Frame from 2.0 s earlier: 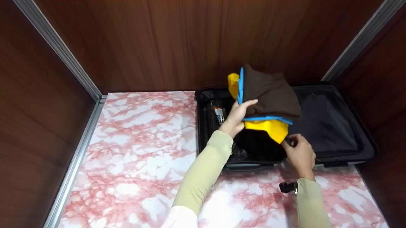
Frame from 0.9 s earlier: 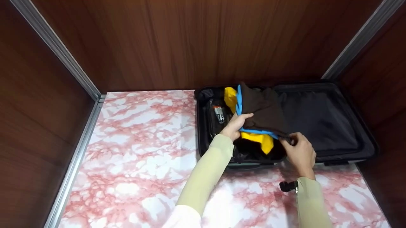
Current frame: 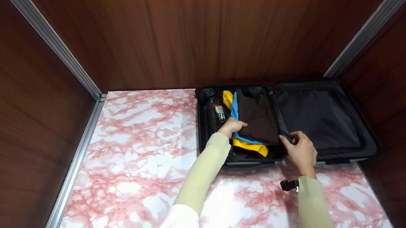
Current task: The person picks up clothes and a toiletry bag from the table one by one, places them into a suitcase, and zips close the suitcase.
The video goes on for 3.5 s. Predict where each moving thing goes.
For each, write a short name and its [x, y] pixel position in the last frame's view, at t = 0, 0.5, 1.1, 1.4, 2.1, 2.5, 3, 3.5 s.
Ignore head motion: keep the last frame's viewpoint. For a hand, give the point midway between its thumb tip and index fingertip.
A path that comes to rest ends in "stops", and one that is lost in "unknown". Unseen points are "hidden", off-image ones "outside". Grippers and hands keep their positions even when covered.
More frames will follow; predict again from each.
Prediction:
left hand: [242, 119] [240, 118] [240, 114] [238, 117] [238, 121] [238, 122] [227, 102] [208, 86]
right hand: [287, 134] [288, 134] [288, 134] [288, 134] [288, 134] [288, 134] [288, 134] [280, 114]

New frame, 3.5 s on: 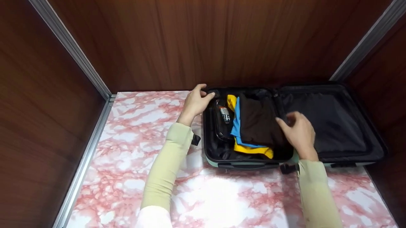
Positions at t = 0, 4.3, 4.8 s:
mint green hard-shell suitcase: [290, 126] [288, 116] [287, 113]
left hand: [213, 87] [209, 126] [209, 127]

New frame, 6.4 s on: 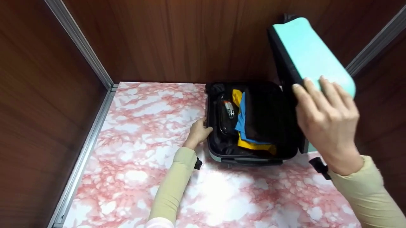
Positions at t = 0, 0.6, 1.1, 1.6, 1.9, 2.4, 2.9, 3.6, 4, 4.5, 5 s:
mint green hard-shell suitcase: [277, 103] [267, 104] [265, 107] [262, 109] [259, 111] [257, 112] stops
right hand: [302, 88] [260, 104] [236, 119] [225, 127] [218, 133] [214, 139] [205, 149] [221, 141] [278, 115] [303, 122] [298, 131]

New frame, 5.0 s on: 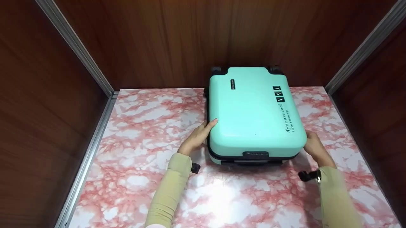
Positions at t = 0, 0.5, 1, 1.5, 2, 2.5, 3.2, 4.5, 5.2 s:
left hand: [214, 118] [214, 117] [217, 120] [217, 119] [218, 120] [225, 124] [235, 126] [232, 123] [231, 122]
right hand: [296, 131] [301, 136] [305, 142] [304, 146] [304, 145] [307, 134] [306, 139] [298, 157] [290, 158]

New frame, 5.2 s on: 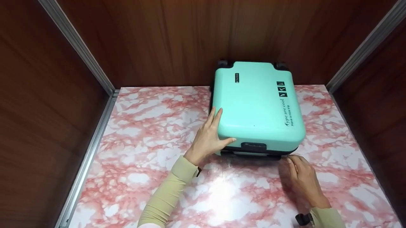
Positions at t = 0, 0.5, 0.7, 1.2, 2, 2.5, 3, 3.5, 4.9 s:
right hand: [290, 157] [292, 155] [295, 151] [295, 149] [292, 153] [292, 151] [291, 152] [290, 153] [247, 154]

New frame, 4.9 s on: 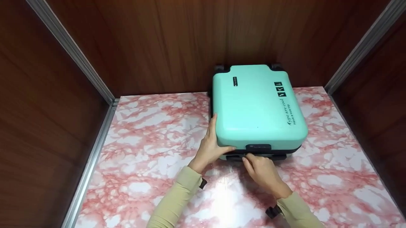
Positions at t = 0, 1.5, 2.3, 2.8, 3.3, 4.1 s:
left hand: [228, 128] [223, 147] [221, 154] [222, 156] [221, 153] [218, 151]
right hand: [248, 159] [223, 162] [283, 122] [301, 116] stops

